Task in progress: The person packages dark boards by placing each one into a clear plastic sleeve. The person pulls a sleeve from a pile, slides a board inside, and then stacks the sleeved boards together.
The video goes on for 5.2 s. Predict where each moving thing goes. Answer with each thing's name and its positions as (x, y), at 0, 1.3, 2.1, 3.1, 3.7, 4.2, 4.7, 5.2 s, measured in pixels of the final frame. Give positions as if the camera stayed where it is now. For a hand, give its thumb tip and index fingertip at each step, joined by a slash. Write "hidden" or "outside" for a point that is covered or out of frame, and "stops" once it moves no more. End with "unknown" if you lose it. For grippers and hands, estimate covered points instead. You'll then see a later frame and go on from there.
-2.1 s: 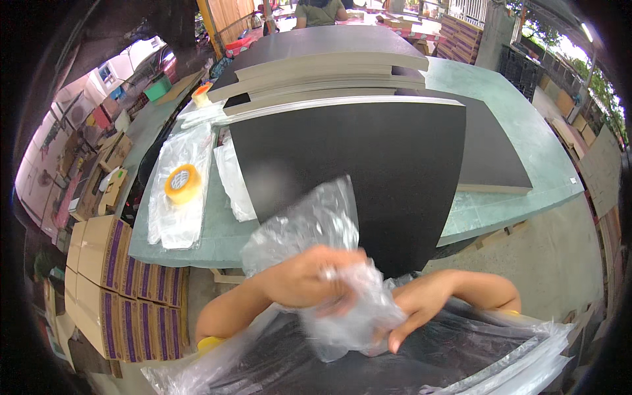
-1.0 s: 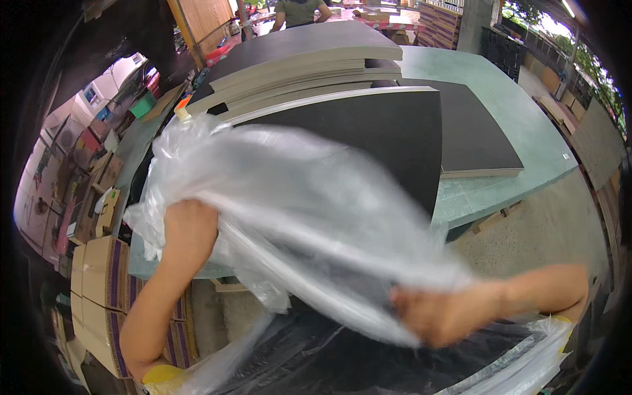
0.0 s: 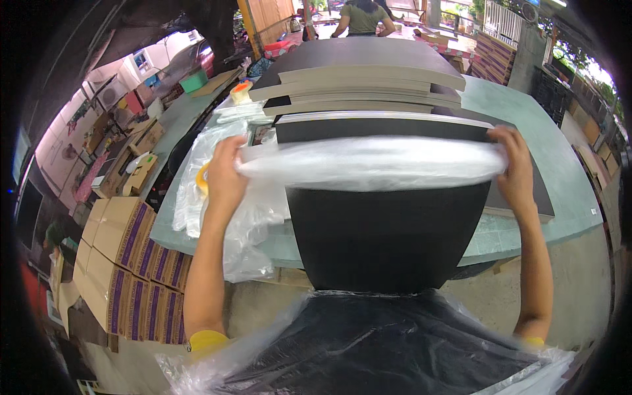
clear plastic sleeve: (370, 164) (381, 256) (368, 354) (381, 353) stops
black and white board: (380, 202) (380, 259) (368, 356) (382, 355) stops
clear plastic sleeve: (247, 237) (247, 237) (247, 237) (374, 273) (365, 263) (379, 246) (380, 302) (390, 274)
left hand: (239, 160)/(245, 141) (299, 282)/(301, 283) (350, 295)/(348, 293) (343, 246)/(349, 245) (314, 241)/(306, 244) (401, 261)/(383, 263) (359, 275)/(343, 289) (315, 247)/(312, 244)
right hand: (505, 171)/(492, 139) (442, 295)/(443, 293) (411, 313)/(407, 303) (407, 274)/(409, 276) (429, 243)/(428, 258) (410, 259)/(406, 248) (413, 328)/(407, 327) (470, 295)/(468, 287)

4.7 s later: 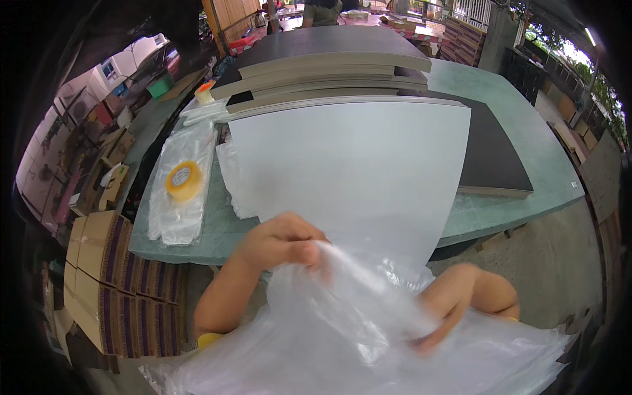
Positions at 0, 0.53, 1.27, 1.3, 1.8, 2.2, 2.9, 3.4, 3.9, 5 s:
clear plastic sleeve: (351, 296) (345, 264) (359, 219) (351, 226) (343, 147) (358, 139) (361, 252) (383, 340) (373, 329) (371, 334)
black and white board: (351, 178) (351, 178) (351, 178) (351, 178) (349, 194) (368, 191) (376, 252) (406, 337) (364, 337) (364, 337)
clear plastic sleeve: hidden hidden hidden hidden (238, 242) (238, 242) hidden hidden hidden (349, 246)
left hand: (327, 269)/(314, 284) (283, 242)/(280, 239) (245, 255)/(246, 253) (241, 255)/(243, 252) (203, 157)/(208, 124) (209, 152)/(233, 112) (269, 277)/(272, 276) (278, 283)/(278, 281) (280, 282)/(279, 279) (337, 217)/(334, 216)
right hand: (395, 317)/(390, 316) (454, 278)/(450, 270) (462, 263)/(468, 257) (457, 280)/(464, 272) (485, 148)/(470, 114) (487, 140)/(475, 102) (429, 278)/(424, 271) (423, 288)/(421, 287) (431, 261)/(432, 262) (384, 268)/(374, 253)

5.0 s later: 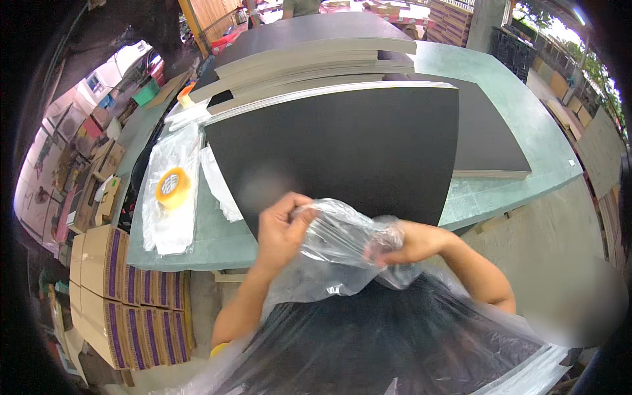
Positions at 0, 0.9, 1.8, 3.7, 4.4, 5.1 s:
clear plastic sleeve: (336, 247) (328, 244) (349, 246) (306, 182) (290, 195) (358, 265)
black and white board: (341, 163) (341, 163) (341, 163) (341, 163) (335, 225) (360, 265)
left hand: (322, 216)/(320, 215) (374, 255)/(359, 255) (368, 264)/(355, 260) (188, 186)/(187, 183) (177, 208)/(180, 184) (293, 292)/(294, 293)
right hand: (377, 264)/(366, 249) (356, 230)/(365, 245) (400, 239)/(394, 204) (479, 158)/(468, 124) (523, 155)/(520, 140) (429, 255)/(431, 253)

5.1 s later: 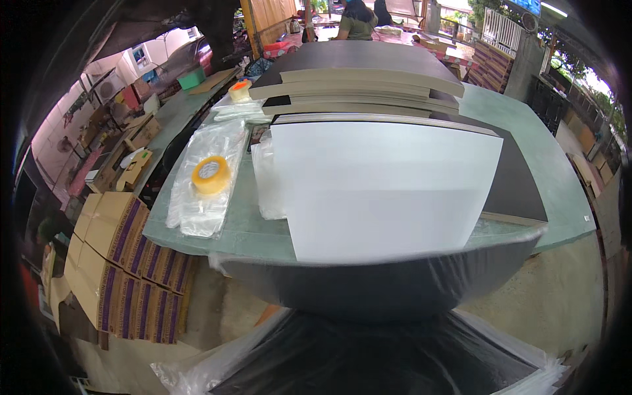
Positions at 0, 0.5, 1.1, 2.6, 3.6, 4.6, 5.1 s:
clear plastic sleeve: (375, 284) (355, 350) (361, 344) (400, 347) stops
black and white board: (375, 286) (359, 352) (362, 346) (400, 349) stops
clear plastic sleeve: (267, 180) (267, 180) (271, 177) (329, 192) (374, 223) (395, 243) (330, 231)
left hand: (305, 299)/(305, 300) (330, 322)/(337, 312) (259, 164)/(251, 165) (405, 249)/(421, 235) (277, 169)/(278, 169) (379, 261)/(387, 244) (266, 192)/(256, 174)
right hand: (441, 289)/(442, 287) (432, 329)/(411, 322) (412, 305)/(408, 300) (457, 227)/(457, 213) (457, 225)/(447, 209) (431, 287)/(413, 274) (408, 274)/(403, 256)

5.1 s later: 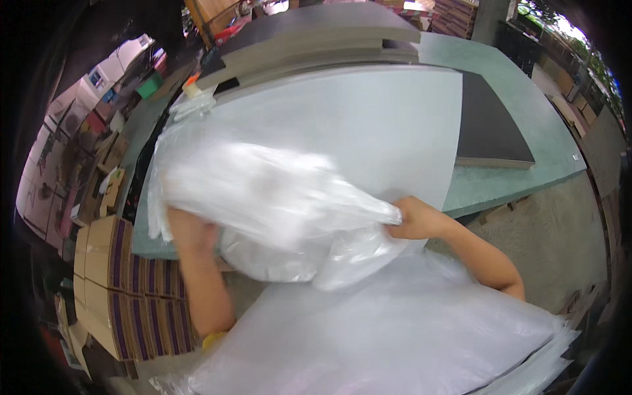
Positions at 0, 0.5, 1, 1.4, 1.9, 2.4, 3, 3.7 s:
clear plastic sleeve: (286, 207) (363, 212) (340, 190) (334, 200) (328, 199) (309, 198) (313, 203) (342, 226)
left hand: (210, 183)/(199, 168) (348, 232)/(335, 223) (295, 187)/(272, 162) (297, 196)/(284, 161) (342, 209)/(347, 166) (155, 227)/(152, 221) (220, 208)/(214, 209) (316, 219)/(322, 228)
right hand: (387, 236)/(378, 217) (447, 172)/(427, 160) (407, 188)/(398, 185) (400, 169)/(393, 176) (399, 184)/(396, 184) (448, 171)/(443, 175) (410, 177)/(420, 205) (381, 252)/(373, 274)

